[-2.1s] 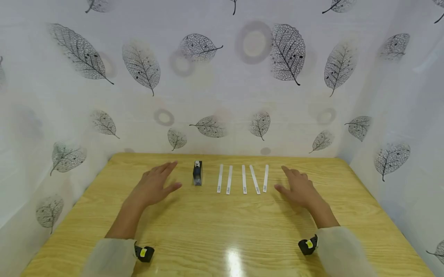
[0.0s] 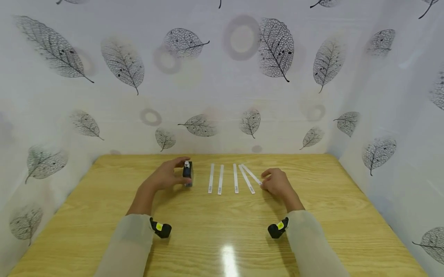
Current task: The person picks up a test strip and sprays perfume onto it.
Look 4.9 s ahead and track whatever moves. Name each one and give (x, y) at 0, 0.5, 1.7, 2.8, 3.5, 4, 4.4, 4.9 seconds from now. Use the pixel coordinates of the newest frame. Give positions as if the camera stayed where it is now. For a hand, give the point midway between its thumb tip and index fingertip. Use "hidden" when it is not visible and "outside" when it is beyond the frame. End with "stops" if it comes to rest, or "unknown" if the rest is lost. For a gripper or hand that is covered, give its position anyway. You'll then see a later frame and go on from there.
dark blue glass perfume bottle: (188, 173) (189, 173) (193, 160) (197, 163) (199, 164) (202, 164) (201, 164) (198, 164)
white paper test strip: (253, 175) (250, 176) (250, 176) (253, 173) (247, 153) (232, 153) (223, 159) (220, 162)
left hand: (190, 169) (191, 169) (193, 153) (198, 157) (200, 158) (205, 158) stops
right hand: (262, 182) (261, 182) (260, 184) (262, 182) (251, 163) (237, 165) (230, 169) (227, 173)

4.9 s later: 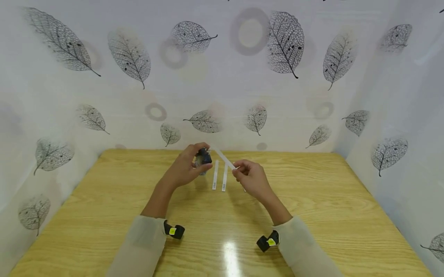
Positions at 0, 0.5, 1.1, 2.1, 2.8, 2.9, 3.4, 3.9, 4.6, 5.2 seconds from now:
white paper test strip: (225, 159) (226, 158) (223, 159) (222, 159) (223, 160) (223, 160) (223, 159) (223, 159) (230, 159) (259, 154)

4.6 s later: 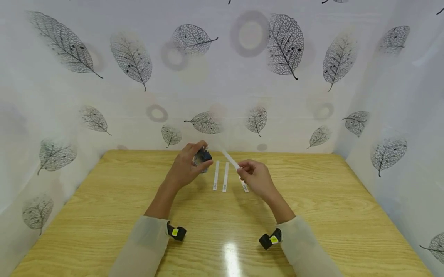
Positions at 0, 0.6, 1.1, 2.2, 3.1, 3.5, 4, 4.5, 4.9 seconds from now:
white paper test strip: (230, 159) (258, 157) (268, 166) (261, 168) stops
white paper test strip: hidden (252, 179) (252, 179) (252, 179) (251, 177) (251, 177) (252, 177) (251, 170) (246, 163)
right hand: (237, 168) (267, 164) (277, 172) (268, 174) (259, 183) (260, 182) (260, 182) (259, 178) (253, 173)

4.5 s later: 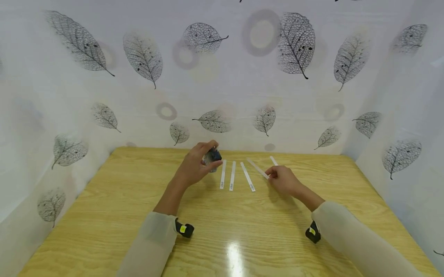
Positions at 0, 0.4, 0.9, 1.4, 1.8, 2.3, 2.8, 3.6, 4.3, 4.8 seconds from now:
white paper test strip: (258, 169) (253, 162) (243, 161) (236, 161) stops
right hand: (267, 178) (261, 172) (249, 170) (240, 169) stops

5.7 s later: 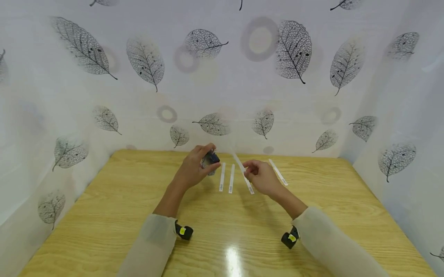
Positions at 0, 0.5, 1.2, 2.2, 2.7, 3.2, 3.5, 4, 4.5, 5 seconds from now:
white paper test strip: (239, 163) (251, 160) (261, 169) (260, 170) (254, 163) stops
white paper test strip: (249, 184) (249, 184) (249, 184) (249, 184) (249, 184) (246, 177) (246, 177) (244, 177) (243, 176) (246, 166)
right hand: (243, 171) (257, 171) (264, 176) (263, 176) (255, 179) (249, 186) (250, 186) (250, 186) (249, 186) (251, 178)

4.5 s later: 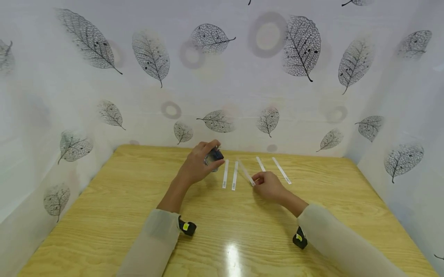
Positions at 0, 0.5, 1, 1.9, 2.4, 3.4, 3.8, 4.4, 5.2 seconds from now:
white paper test strip: (247, 174) (251, 164) (249, 161) (236, 162) (235, 161) stops
right hand: (253, 184) (255, 176) (252, 174) (242, 175) stops

